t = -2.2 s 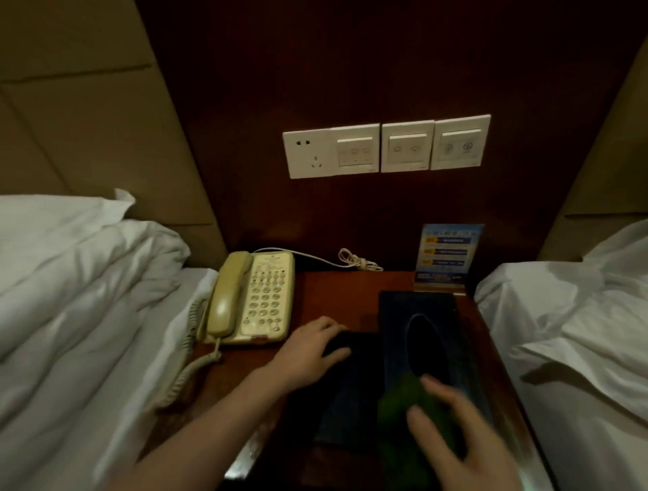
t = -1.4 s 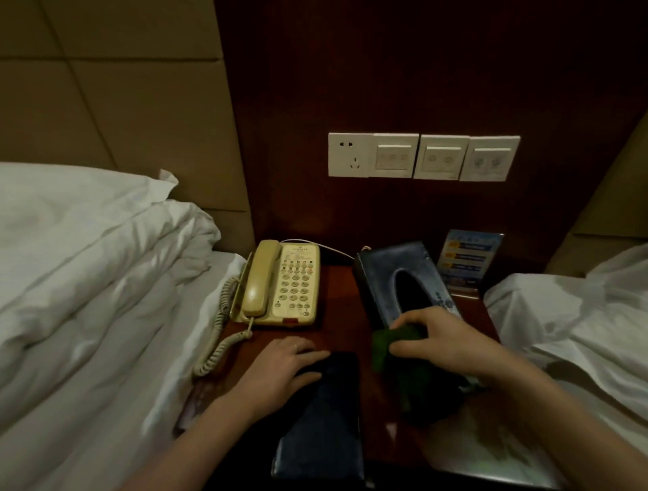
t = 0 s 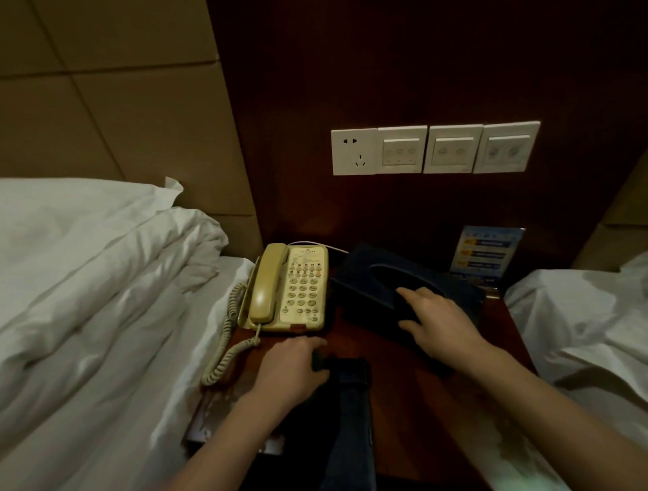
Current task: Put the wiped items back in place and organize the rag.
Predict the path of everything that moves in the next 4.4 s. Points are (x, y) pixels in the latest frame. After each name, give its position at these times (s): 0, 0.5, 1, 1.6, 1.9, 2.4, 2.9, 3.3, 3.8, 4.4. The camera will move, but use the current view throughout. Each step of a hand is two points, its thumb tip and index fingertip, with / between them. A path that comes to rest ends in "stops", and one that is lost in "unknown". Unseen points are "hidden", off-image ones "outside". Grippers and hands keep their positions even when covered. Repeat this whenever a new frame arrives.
green rag: (312, 400) (284, 401) (270, 413) (346, 408) (379, 410) (445, 377) (538, 291) (510, 269) (511, 267) (528, 364)
dark blue tissue box: (405, 294) (393, 294) (393, 291) (393, 291) (393, 291) (393, 291) (395, 284) (388, 279) stops
black leather notepad holder: (339, 427) (339, 427) (339, 427) (411, 410) (504, 394) (515, 388) (515, 388) (515, 388) (515, 388) (502, 376)
left hand: (329, 369)/(329, 336) (319, 376)/(304, 357) (293, 381)/(288, 381) (349, 362)/(352, 358) (378, 362)/(380, 355) (436, 349)/(441, 336) (417, 312)/(413, 271) (407, 306)/(409, 270) (417, 304)/(416, 259) (480, 337)/(462, 320)
right hand: (400, 318)/(399, 280) (399, 316)/(389, 281) (368, 379)/(374, 356) (440, 386)/(445, 351) (546, 379)/(539, 355) (427, 405)/(446, 346) (510, 294)/(532, 282) (496, 274)/(502, 261) (499, 276)/(505, 257) (516, 377)/(515, 356)

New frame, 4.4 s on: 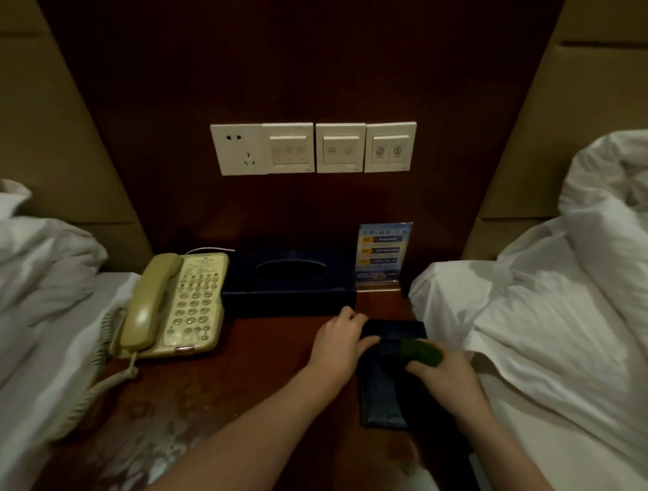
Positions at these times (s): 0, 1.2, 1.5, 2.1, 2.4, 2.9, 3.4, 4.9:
green rag: (419, 356) (206, 351) (202, 345) (172, 413) (168, 450) outside outside outside
left hand: (378, 335)/(364, 319) (167, 313)/(148, 317) (162, 306)/(147, 313) (161, 396)/(165, 367) (117, 428)/(123, 427) (117, 455)/(140, 446) outside outside
right hand: (409, 371)/(409, 350) (189, 352)/(195, 325) (182, 349)/(194, 320) (189, 376)/(177, 356) (167, 474)/(223, 383) outside outside outside

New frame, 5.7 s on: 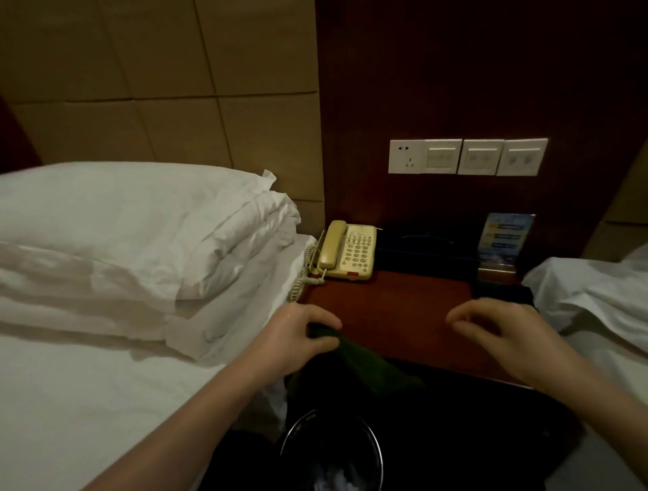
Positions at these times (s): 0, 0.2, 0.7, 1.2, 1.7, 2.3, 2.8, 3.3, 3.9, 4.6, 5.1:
green rag: (354, 366) (301, 358) (370, 304) (394, 298) (396, 320) (379, 341) (365, 346) (364, 335) (377, 327) (343, 352) (334, 328)
left hand: (341, 339)/(346, 320) (355, 315)/(358, 297) (335, 264)/(343, 246) (340, 272)/(344, 256) (352, 291)/(356, 295) (381, 298)/(391, 289) (348, 334)/(340, 303) (361, 310)/(362, 277) (349, 323)/(349, 282) (321, 325)/(327, 323) (322, 320)/(313, 310)
right hand: (456, 328)/(445, 319) (400, 384)/(395, 374) (404, 293)/(391, 294) (454, 267)/(449, 271) (445, 302)/(439, 292) (455, 285)/(402, 323) (397, 339)/(390, 332) (396, 332)/(393, 316) (392, 327)/(401, 316) (367, 341)/(365, 338) (360, 316)/(357, 312)

